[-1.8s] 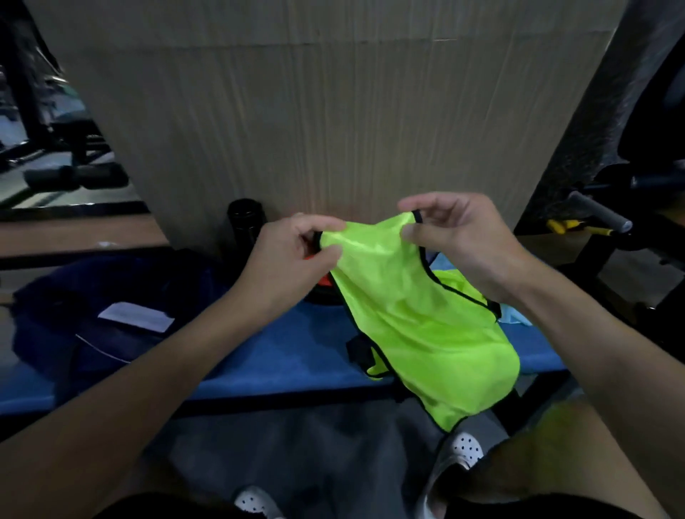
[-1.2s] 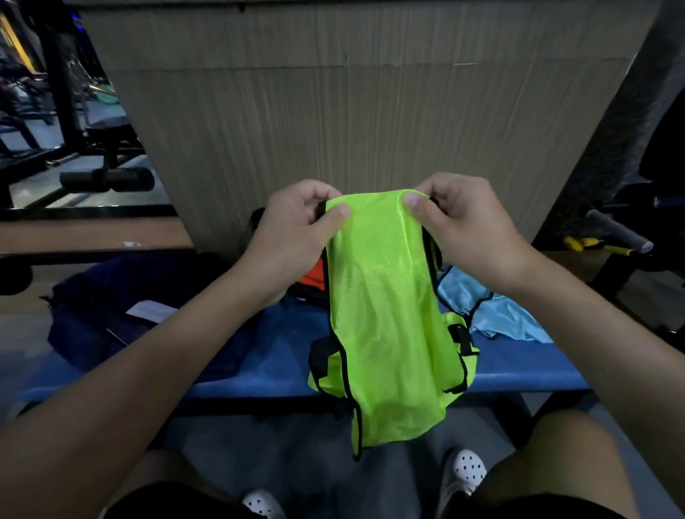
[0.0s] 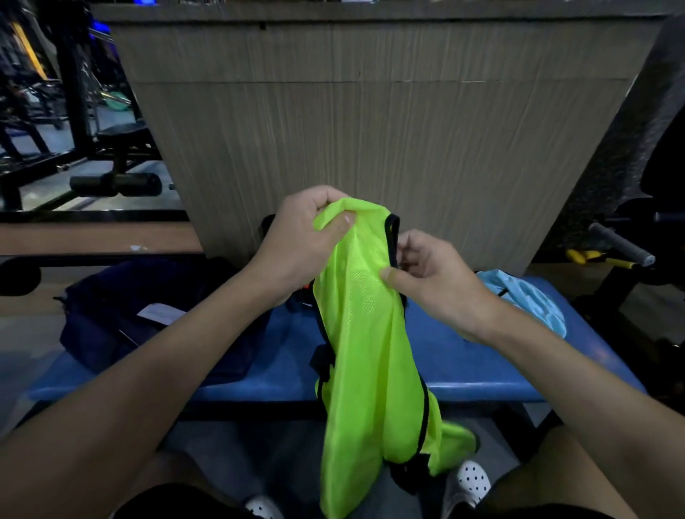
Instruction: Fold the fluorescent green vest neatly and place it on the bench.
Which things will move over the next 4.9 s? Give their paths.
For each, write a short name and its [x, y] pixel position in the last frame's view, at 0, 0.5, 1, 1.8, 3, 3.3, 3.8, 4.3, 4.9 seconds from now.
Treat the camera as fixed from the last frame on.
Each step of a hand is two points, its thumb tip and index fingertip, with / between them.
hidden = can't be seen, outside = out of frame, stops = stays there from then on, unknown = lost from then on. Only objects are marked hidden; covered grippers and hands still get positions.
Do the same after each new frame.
fluorescent green vest with black trim: [371, 358] [359, 358] [380, 374] [369, 378] [384, 371] [380, 370] [373, 361] [373, 365] [395, 355]
left hand: [351, 213]/[356, 217] [347, 191]/[340, 213] [410, 265]/[387, 270] [375, 261]/[357, 260] [416, 282]/[411, 256] [409, 264]/[403, 271] [402, 255]/[397, 260] [373, 237]/[378, 240] [395, 235]/[402, 244]
right hand: [378, 271]/[387, 269] [381, 289]/[395, 298] [387, 288]/[407, 291] [400, 313]/[411, 316] [419, 261]/[411, 277] [414, 261]/[417, 260] [420, 247]/[415, 269] [409, 271]/[415, 277] [408, 251]/[404, 245]

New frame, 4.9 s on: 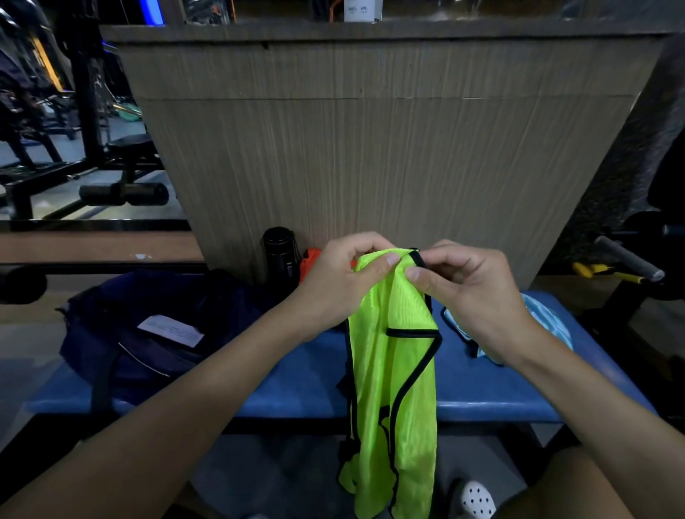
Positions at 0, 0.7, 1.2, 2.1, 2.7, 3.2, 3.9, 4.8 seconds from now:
fluorescent green vest with black trim: [393, 380] [400, 379] [409, 372] [400, 379] [407, 378] [406, 372] [418, 371] [409, 369]
left hand: [394, 255]/[401, 264] [386, 266]/[396, 268] [392, 267]/[394, 263] [394, 286]/[382, 273] [377, 274]/[384, 242] [375, 263]/[379, 242] [398, 253]/[404, 248] [405, 249]/[414, 247]
right hand: [407, 273]/[402, 266] [422, 256]/[416, 246] [428, 247]/[458, 227] [421, 266]/[418, 262] [441, 271]/[439, 267] [445, 266]/[436, 259] [437, 259]/[436, 262] [437, 253]/[438, 258]

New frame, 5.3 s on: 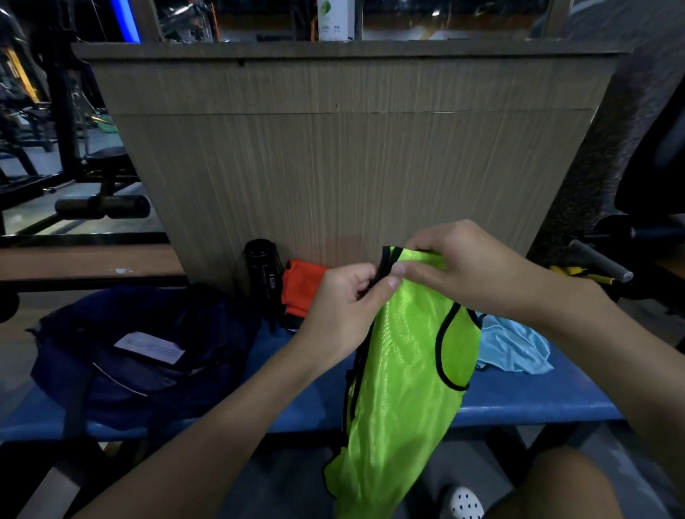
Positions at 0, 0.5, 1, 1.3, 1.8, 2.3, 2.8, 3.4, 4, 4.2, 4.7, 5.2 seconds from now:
fluorescent green vest with black trim: [401, 385] [389, 359] [390, 356] [377, 299] [456, 338] [453, 359] [437, 356] [417, 354] [420, 345] [424, 348] stops
left hand: [396, 275]/[373, 306] [374, 297]/[381, 307] [365, 311]/[368, 326] [385, 240]/[378, 240] [488, 283]/[481, 282] [489, 312]/[488, 309] [410, 328]/[410, 333] [320, 379]/[319, 378] [344, 383]/[344, 383] [349, 395]/[357, 397] [354, 370]/[348, 364] [351, 365]/[351, 361]
right hand: [389, 265]/[398, 265] [442, 223]/[455, 230] [464, 223]/[478, 235] [499, 218]/[513, 238] [562, 268]/[564, 267] [512, 312]/[521, 303] [458, 320]/[459, 308] [361, 372]/[353, 346] [402, 373]/[399, 382] [380, 398]/[372, 374] [399, 377]/[397, 388] [384, 379]/[367, 369]

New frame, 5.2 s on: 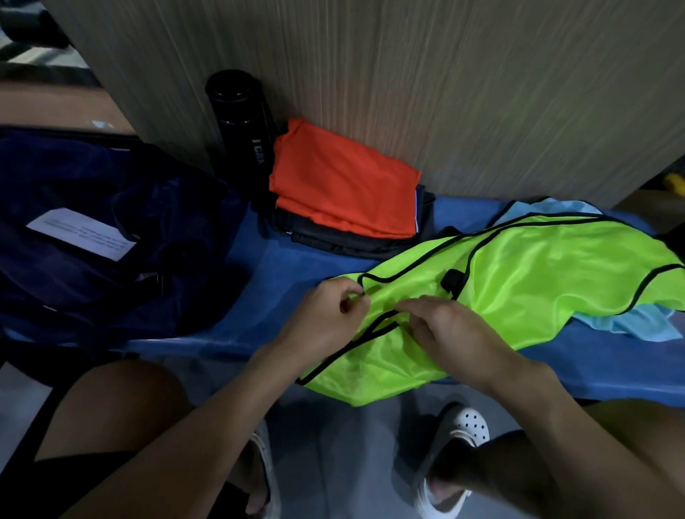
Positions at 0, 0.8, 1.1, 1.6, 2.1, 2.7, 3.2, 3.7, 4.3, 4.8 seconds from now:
fluorescent green vest with black trim: [492, 291] [489, 287] [495, 285] [493, 284] [508, 284] [507, 287] [505, 286] [500, 285] [493, 288] [493, 286]
left hand: [367, 297]/[367, 288] [371, 255]/[373, 259] [376, 263]/[399, 257] [387, 250]/[393, 244] [376, 259]/[390, 254] [418, 284]/[413, 287] [408, 287]/[408, 289] [414, 291]/[408, 289] [364, 285]/[369, 272] [357, 270]/[351, 275]
right hand: [414, 321]/[389, 303] [412, 290]/[409, 285] [424, 272]/[423, 269] [406, 285]/[419, 278] [433, 285]/[430, 278] [423, 295]/[432, 300] [416, 287]/[403, 271] [426, 276]/[430, 281] [425, 276]/[413, 261] [422, 282]/[411, 274]

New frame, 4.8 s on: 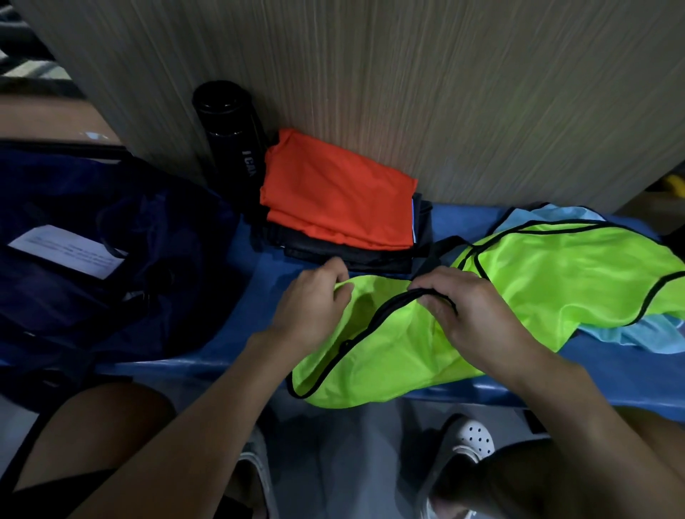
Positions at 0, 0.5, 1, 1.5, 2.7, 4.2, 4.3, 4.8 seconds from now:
fluorescent green vest with black trim: [495, 300] [468, 301] [457, 298] [459, 305] [427, 313] [416, 320] [416, 320] [420, 333]
left hand: [352, 284]/[346, 289] [351, 288]/[349, 275] [294, 267]/[285, 280] [295, 270]/[284, 283] [263, 268]/[257, 255] [318, 302]/[308, 280] [322, 309]/[318, 279] [318, 305]/[318, 283]
right hand: [420, 296]/[408, 288] [350, 274]/[356, 264] [391, 313]/[386, 306] [410, 365]/[414, 367] [407, 262]/[420, 247] [417, 288]/[421, 283] [404, 305]/[409, 285] [416, 299]/[418, 288]

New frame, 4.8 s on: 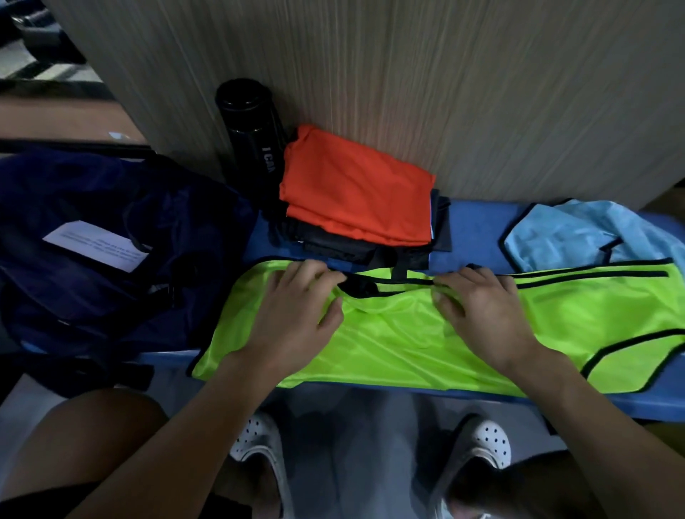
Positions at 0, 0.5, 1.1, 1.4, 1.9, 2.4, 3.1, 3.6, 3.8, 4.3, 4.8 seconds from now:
fluorescent green vest with black trim: [441, 330] [446, 330] [442, 327] [458, 326] [458, 324] [442, 330] [443, 322] [422, 327] [425, 328] [491, 340] [488, 336]
left hand: [339, 299]/[339, 278] [351, 277]/[347, 276] [318, 281]/[331, 268] [268, 313]/[283, 301] [291, 365]/[295, 306] [328, 315]/[320, 273] [333, 307]/[313, 270] [505, 366]/[521, 321] [582, 316]/[572, 290] [671, 287]/[664, 283] [682, 282]/outside
right hand: [437, 295]/[439, 284] [455, 285]/[465, 280] [446, 293]/[447, 266] [383, 383]/[375, 340] [395, 338]/[400, 332] [382, 325]/[391, 291] [447, 320]/[445, 279] [546, 323]/[547, 288] [624, 307]/[647, 289] outside outside

